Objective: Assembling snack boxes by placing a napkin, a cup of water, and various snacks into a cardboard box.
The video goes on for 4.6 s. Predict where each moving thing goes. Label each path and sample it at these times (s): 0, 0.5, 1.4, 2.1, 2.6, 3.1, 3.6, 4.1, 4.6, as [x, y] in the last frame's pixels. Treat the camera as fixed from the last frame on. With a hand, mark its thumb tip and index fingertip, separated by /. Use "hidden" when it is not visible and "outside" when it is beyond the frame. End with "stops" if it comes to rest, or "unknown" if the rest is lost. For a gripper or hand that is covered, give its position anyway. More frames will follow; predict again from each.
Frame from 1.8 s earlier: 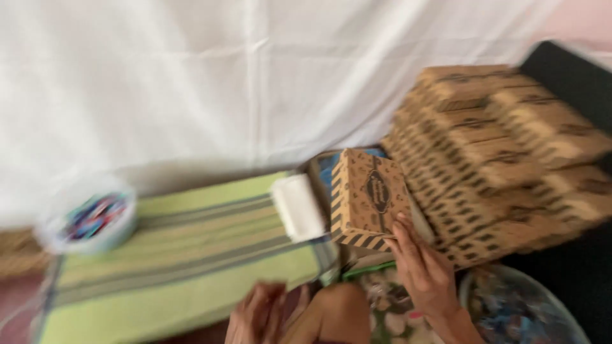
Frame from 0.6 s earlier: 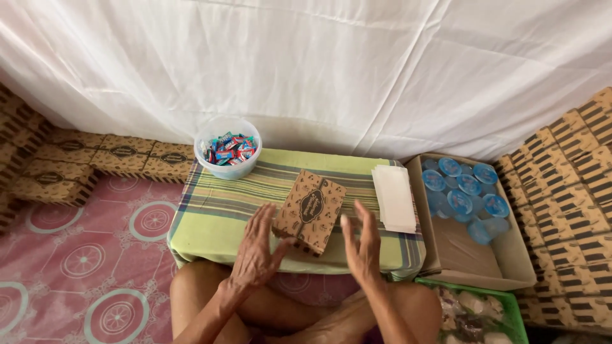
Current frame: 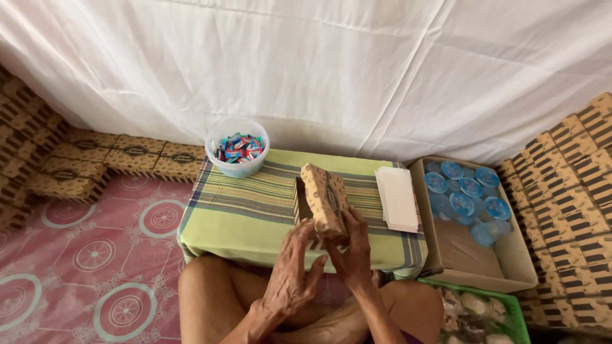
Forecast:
patterned cardboard snack box: [320, 204] [333, 203] [328, 211] stops
left hand: [323, 259]/[314, 224] [316, 265]/[321, 242] [302, 224]/[296, 211] [288, 214]/[286, 208] stops
right hand: [322, 239]/[341, 211] [366, 196]/[366, 201] [355, 194]/[355, 185] [403, 220]/[401, 215] [400, 218]/[399, 220] [402, 219]/[404, 221] [399, 217]/[400, 216] [402, 217]/[403, 219] [414, 214]/[412, 211]

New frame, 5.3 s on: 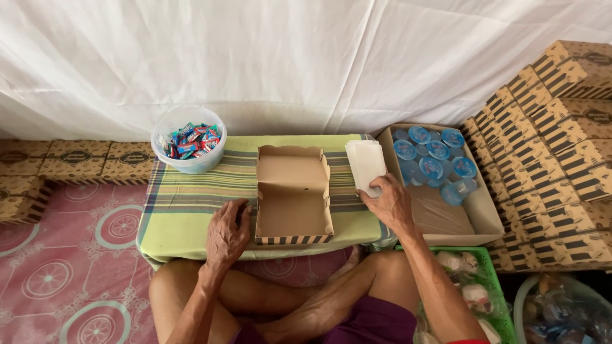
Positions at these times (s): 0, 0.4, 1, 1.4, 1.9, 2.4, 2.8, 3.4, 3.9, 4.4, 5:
white paper napkin: [368, 167] [368, 169] [368, 166] [376, 168] [393, 168] [392, 164] [353, 212] [322, 235] [300, 202] [296, 215] [289, 213]
left hand: [250, 206]/[249, 201] [251, 207]/[249, 200] [250, 206]/[249, 200] [250, 205]/[250, 199] [241, 203]/[243, 198] [339, 258]/[357, 259] [311, 229]/[338, 210] [305, 244]/[321, 224] [283, 201]/[286, 198] [287, 206]/[291, 203] [278, 186]/[282, 178]
right hand: [360, 193]/[371, 189] [366, 191]/[370, 191] [365, 189]/[367, 192] [386, 185]/[385, 180] [418, 169]/[420, 168] [425, 175]/[428, 172] [394, 239]/[395, 231] [337, 254]/[339, 249] [346, 206]/[350, 195] [329, 221]/[336, 207] [309, 224]/[313, 211]

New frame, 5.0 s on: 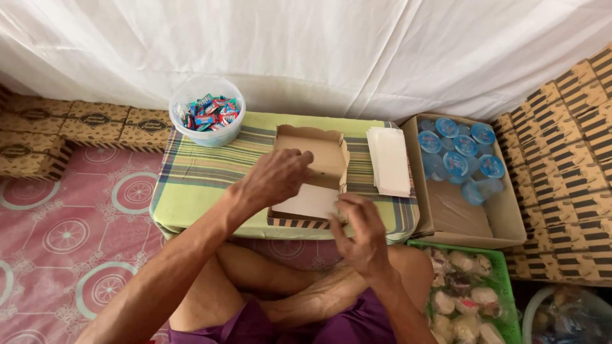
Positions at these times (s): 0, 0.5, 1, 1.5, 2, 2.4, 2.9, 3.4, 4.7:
white paper napkin: [308, 202] [320, 201] [318, 200] [318, 199] [302, 203] [302, 204] [298, 206] stops
left hand: [297, 173]/[302, 165] [276, 188]/[267, 192] [276, 185]/[268, 194] [274, 186]/[268, 195] [277, 197]/[266, 190] [275, 195]/[264, 187] [273, 192]/[265, 181] [270, 193]/[264, 183] [265, 199]/[261, 189]
right hand: [327, 215]/[333, 203] [272, 243]/[278, 207] [271, 249]/[280, 218] [273, 248]/[283, 216] [292, 236]/[296, 226] [300, 232]/[304, 231] [316, 224]/[313, 207] [501, 194]/[511, 187] [480, 192]/[498, 196]

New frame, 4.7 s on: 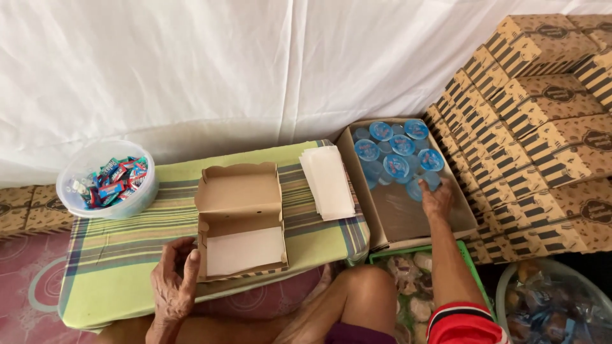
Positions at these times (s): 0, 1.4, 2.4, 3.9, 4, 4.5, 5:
water cup with blue lid: [423, 185] [292, 249] [275, 249] [269, 238] stops
left hand: [196, 254]/[192, 243] [234, 261]/[246, 259] [260, 254]/[273, 252] [269, 228]/[245, 242] [260, 225]/[240, 243] [168, 222]/[182, 239] [179, 226]/[181, 239]
right hand: [420, 182]/[437, 181] [296, 219]/[290, 232] [282, 222]/[260, 220] [280, 271]/[290, 242] [289, 270]/[298, 243] [338, 270]/[338, 257] [453, 280]/[453, 275]

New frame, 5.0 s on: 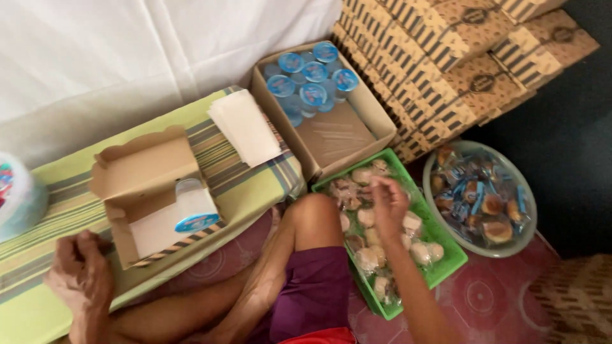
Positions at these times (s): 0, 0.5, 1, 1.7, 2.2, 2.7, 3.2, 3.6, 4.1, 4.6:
water cup with blue lid: [194, 206] [194, 206] [194, 206] [194, 206] [194, 206] [194, 206] [182, 208] [187, 204] stops
wrapped brown bun with label: [496, 230] [498, 222] [464, 215] [385, 200] [195, 269] [147, 293] [130, 223] [149, 218] [158, 218] hidden
left hand: [81, 232]/[91, 244] [83, 237]/[90, 248] [82, 244]/[91, 249] [69, 255]/[81, 256] [213, 308]/[175, 262] [182, 309]/[140, 260] [143, 229]/[134, 199] [148, 215]/[147, 194] [170, 215]/[171, 194] [165, 216]/[175, 198]
right hand: [373, 182]/[372, 177] [490, 210]/[516, 203] unknown

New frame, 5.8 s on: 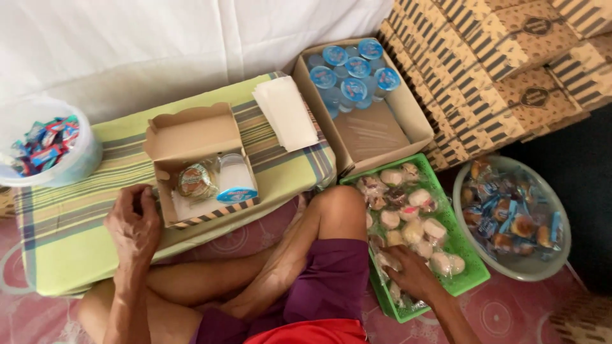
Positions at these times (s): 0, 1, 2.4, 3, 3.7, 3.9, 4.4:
water cup with blue lid: [234, 180] [234, 180] [234, 180] [234, 180] [224, 191] [224, 192] [224, 175]
wrapped pale cupcake: [390, 260] [421, 225] [275, 226] [193, 209] [200, 201] [189, 205] [199, 205]
left hand: [145, 193]/[146, 189] [142, 194]/[136, 189] [278, 256]/[247, 205] [204, 236]/[195, 203] [200, 219]/[199, 191] [191, 213]/[194, 185] [193, 214]/[189, 192]
right hand: [385, 269]/[383, 252] [439, 213]/[420, 205] [303, 208]/[275, 200] [242, 217]/[231, 179] [204, 180]/[199, 177] [202, 186]/[201, 177] [207, 227]/[198, 204]

